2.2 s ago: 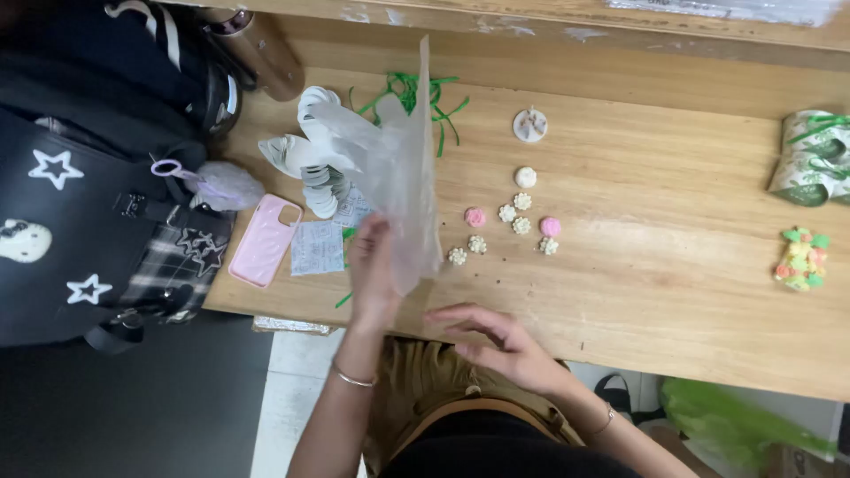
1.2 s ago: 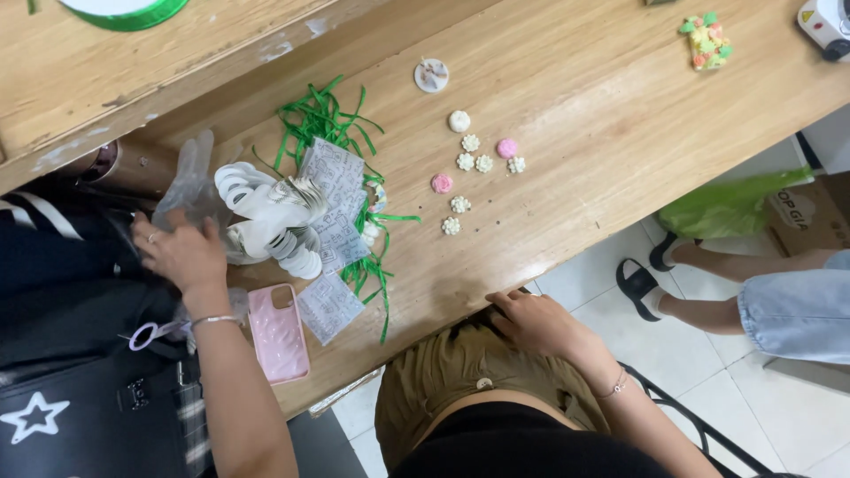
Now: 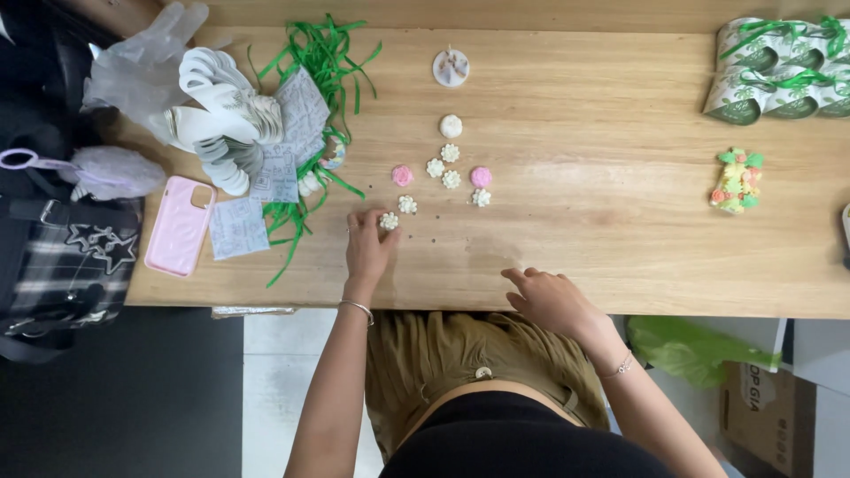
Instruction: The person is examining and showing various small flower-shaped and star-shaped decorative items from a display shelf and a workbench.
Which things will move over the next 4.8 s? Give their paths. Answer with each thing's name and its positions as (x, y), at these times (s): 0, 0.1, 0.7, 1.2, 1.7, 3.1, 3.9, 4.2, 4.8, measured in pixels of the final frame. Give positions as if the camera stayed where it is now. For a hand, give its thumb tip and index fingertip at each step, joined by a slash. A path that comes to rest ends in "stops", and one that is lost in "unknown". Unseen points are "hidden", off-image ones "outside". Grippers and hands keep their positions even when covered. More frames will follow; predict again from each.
small cream wax flower: (389, 222) (391, 224) (399, 213) (407, 201) (418, 213) hidden hidden hidden hidden
left hand: (401, 232)/(384, 212) (401, 230)/(386, 218) (413, 217)/(396, 203) (419, 213)/(401, 181) (506, 227)/(506, 219) outside outside outside outside
right hand: (509, 294)/(505, 270) (513, 293)/(507, 268) (503, 292)/(504, 268) (487, 311)/(496, 294) (573, 297)/(566, 272) outside outside outside outside

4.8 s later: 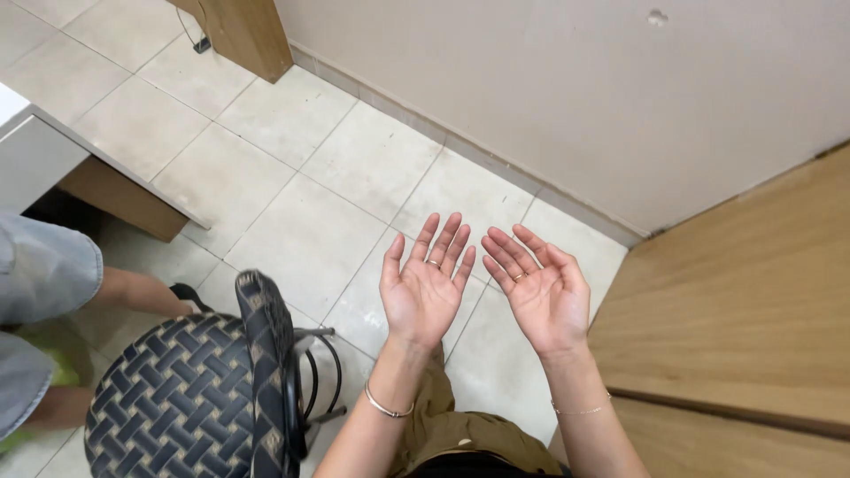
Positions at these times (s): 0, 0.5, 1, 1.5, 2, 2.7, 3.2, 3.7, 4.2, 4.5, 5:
left hand: (401, 235)/(438, 214) (275, 145)/(295, 120) (214, 12)/outside outside outside outside outside outside outside outside outside
right hand: (552, 246)/(516, 228) (429, 69)/(399, 69) outside outside outside outside outside outside outside outside outside

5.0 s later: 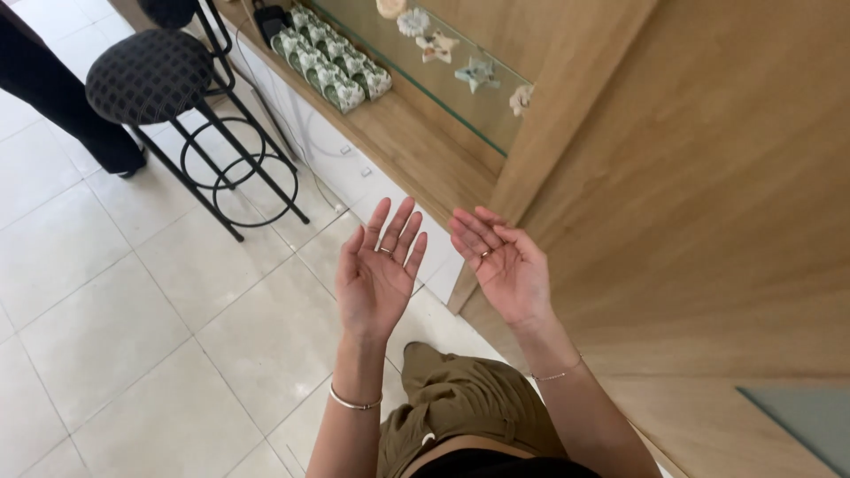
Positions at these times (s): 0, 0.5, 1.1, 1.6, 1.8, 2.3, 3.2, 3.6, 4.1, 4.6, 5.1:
light blue star ornament: (477, 73) (477, 73) (477, 73) (458, 74) (427, 74) (437, 158) outside outside outside hidden hidden
left hand: (357, 232)/(386, 203) (432, 102)/(432, 56) (467, 95)/(493, 41) (446, 90)/(471, 47) (413, 95)/(438, 49) (412, 174)/(462, 133) outside outside outside unknown
right hand: (503, 228)/(479, 211) (485, 124)/(474, 106) (480, 133)/(485, 122) (471, 138)/(471, 120) (455, 131)/(461, 98) (456, 203)/(478, 173) outside outside outside unknown

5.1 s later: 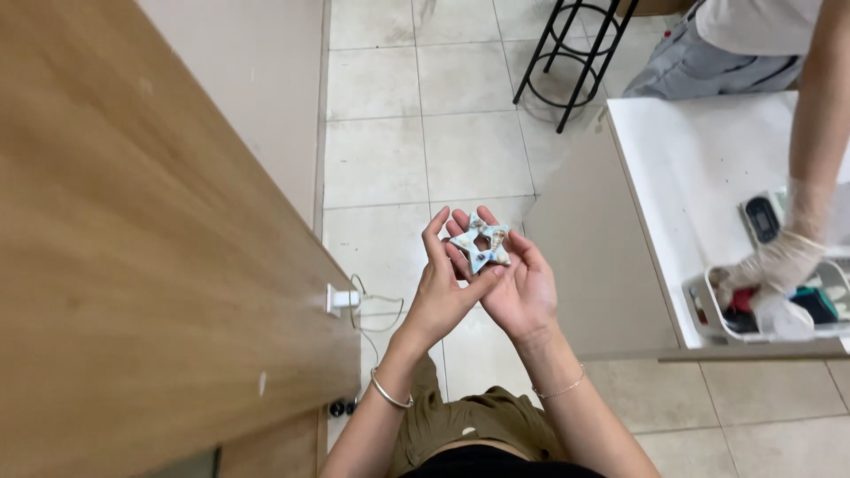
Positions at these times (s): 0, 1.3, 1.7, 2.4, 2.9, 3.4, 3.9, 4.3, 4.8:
light blue star ornament: (481, 243) outside outside outside outside outside outside outside outside
left hand: (500, 269)/(446, 211) outside outside outside outside outside outside outside outside
right hand: (511, 235)/(479, 207) outside outside outside outside outside outside outside outside

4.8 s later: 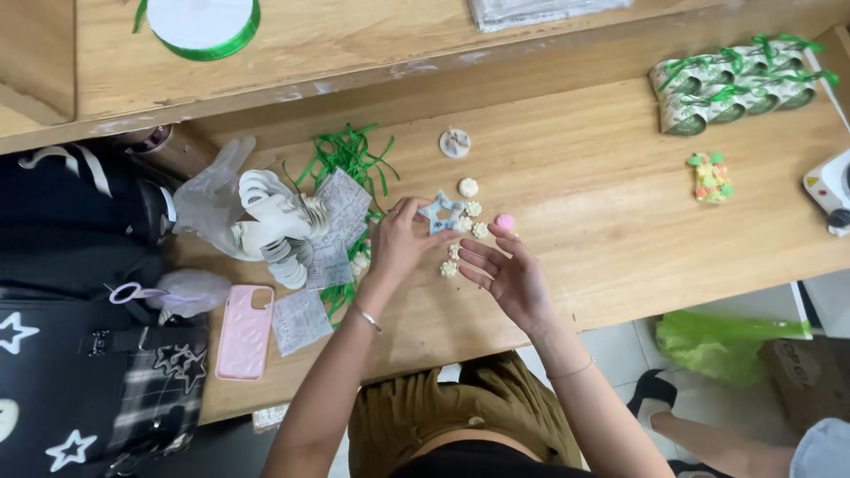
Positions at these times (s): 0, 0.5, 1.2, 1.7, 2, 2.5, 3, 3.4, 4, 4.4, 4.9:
light blue star ornament: (442, 212) (435, 175) (443, 179) (431, 168) (431, 168) (431, 168) (431, 168) hidden hidden hidden hidden
left hand: (455, 231)/(427, 204) (447, 191)/(423, 169) (456, 187)/(426, 161) (459, 209)/(445, 188) (442, 255)/(444, 242) (352, 370)/(351, 341) outside outside outside outside outside
right hand: (503, 239)/(489, 226) (539, 239)/(523, 231) (555, 268)/(537, 262) (541, 255)/(520, 249) (522, 237)/(502, 238) (436, 267)/(416, 274) outside outside outside outside outside

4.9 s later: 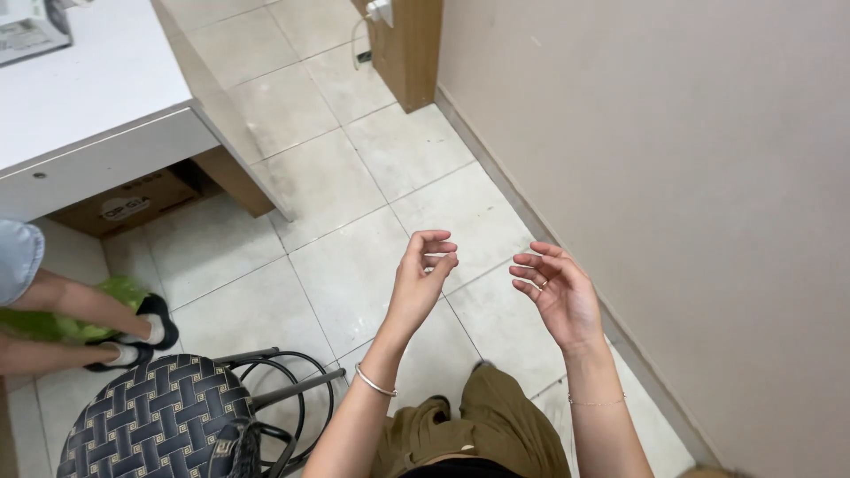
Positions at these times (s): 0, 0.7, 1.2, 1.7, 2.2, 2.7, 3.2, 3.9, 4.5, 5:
left hand: (452, 257)/(446, 237) (390, 68)/(387, 65) outside outside outside outside outside outside outside outside
right hand: (552, 258)/(536, 247) (451, 27)/(437, 29) outside outside outside outside outside outside outside outside

